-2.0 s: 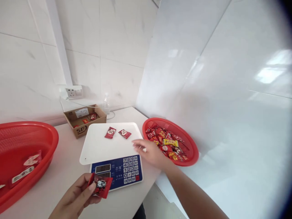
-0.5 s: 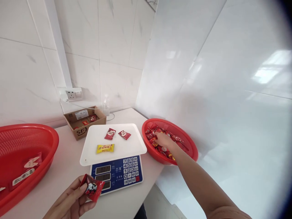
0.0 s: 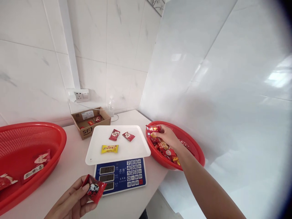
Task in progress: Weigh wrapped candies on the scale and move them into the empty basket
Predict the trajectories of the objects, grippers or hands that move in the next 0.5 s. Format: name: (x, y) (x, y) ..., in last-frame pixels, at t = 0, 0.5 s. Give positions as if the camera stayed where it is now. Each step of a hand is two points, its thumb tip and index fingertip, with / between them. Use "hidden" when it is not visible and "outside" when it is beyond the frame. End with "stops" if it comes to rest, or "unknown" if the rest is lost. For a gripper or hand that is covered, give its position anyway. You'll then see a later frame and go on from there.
red snack packet with yellow picture: (154, 129) (125, 150)
left hand: (95, 186)/(92, 176) (89, 184)/(92, 179)
right hand: (155, 134)/(154, 129) (131, 156)/(124, 148)

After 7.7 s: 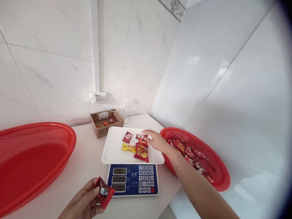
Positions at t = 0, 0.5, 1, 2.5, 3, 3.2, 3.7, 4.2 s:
red candy with black-and-white picture: (104, 192) (83, 184) (84, 183) (113, 217) (53, 179) (75, 187) (84, 206) (88, 206)
yellow wrapped candy: (129, 147) (129, 147) (129, 147) (129, 147) (129, 147) (128, 147) (88, 156) (30, 210)
left hand: (103, 185)/(104, 181) (83, 175)/(87, 170) (85, 177)/(87, 171) outside/(124, 195) (58, 176)/(57, 174) (80, 186)/(80, 180) (89, 206)/(93, 196) (91, 205)/(95, 194)
right hand: (145, 137)/(140, 132) (174, 159)/(172, 153) (160, 162)/(157, 158) (120, 205)/(121, 218) (145, 156)/(142, 154) (133, 151)/(130, 147) (106, 145)/(105, 133) (125, 140)/(124, 138)

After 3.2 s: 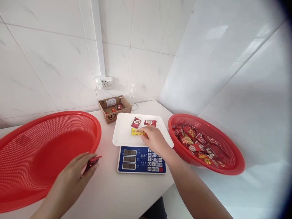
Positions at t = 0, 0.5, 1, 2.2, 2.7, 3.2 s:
red candy with black-and-white picture: (92, 163) (101, 178) (104, 178) (103, 174) stops
dark red candy with white label: (136, 123) (136, 123) (133, 123) hidden (78, 165) (78, 165)
yellow wrapped candy: (137, 131) (100, 139) (58, 178) stops
red snack packet with yellow picture: (150, 135) (150, 135) (150, 135) (76, 159) (50, 163) (50, 163)
left hand: (95, 163)/(96, 158) (105, 178)/(107, 171) (106, 177)/(109, 169) (107, 174)/(108, 167) unknown
right hand: (142, 135)/(139, 131) (116, 129)/(114, 118) (134, 125)/(133, 124) (126, 137)/(121, 123) (149, 127)/(147, 121) (149, 126)/(146, 123)

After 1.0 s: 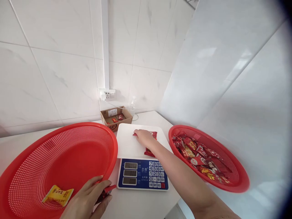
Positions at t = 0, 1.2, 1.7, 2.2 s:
dark red candy with white label: (135, 134) hidden (78, 179) (78, 179)
red snack packet with yellow picture: (150, 152) (78, 172) (50, 176) (50, 176)
right hand: (135, 136)/(134, 135) (129, 149)/(125, 135) (150, 138)/(149, 132) (150, 137)/(147, 134)

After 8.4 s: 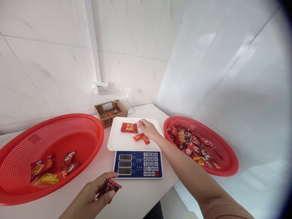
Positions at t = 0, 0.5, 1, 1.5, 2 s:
red candy with black-and-white picture: (111, 187) (110, 186) (122, 200) (115, 210) (110, 208)
small orange-red candy: (146, 139) (145, 139) (122, 180) (111, 189) (105, 189)
dark red candy with white label: (140, 124) (146, 131) stops
left hand: (115, 188)/(119, 177) (112, 187)/(117, 174) (120, 184)/(128, 180) (121, 183)/(124, 191) (118, 184)/(120, 191)
right hand: (139, 123)/(137, 124) (145, 140)/(139, 135) (120, 190)/(115, 180) (142, 155)/(139, 145) (137, 141)/(134, 137)

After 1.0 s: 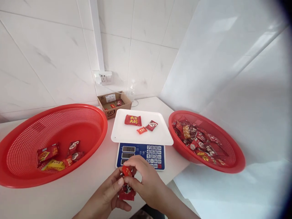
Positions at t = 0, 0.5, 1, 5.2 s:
red candy with black-and-white picture: (127, 190) (119, 198) (115, 196) (110, 204)
small orange-red candy: (142, 130) (142, 130) (139, 131) (132, 136)
small orange-red candy: (126, 172) (116, 179) (110, 179) (110, 183)
left hand: (125, 175)/(132, 171) (125, 174)/(128, 181) (122, 175)/(124, 181) (121, 179)/(122, 183)
right hand: (125, 180)/(120, 170) (147, 148)/(144, 138) (141, 133)/(138, 129) (160, 129)/(156, 125)

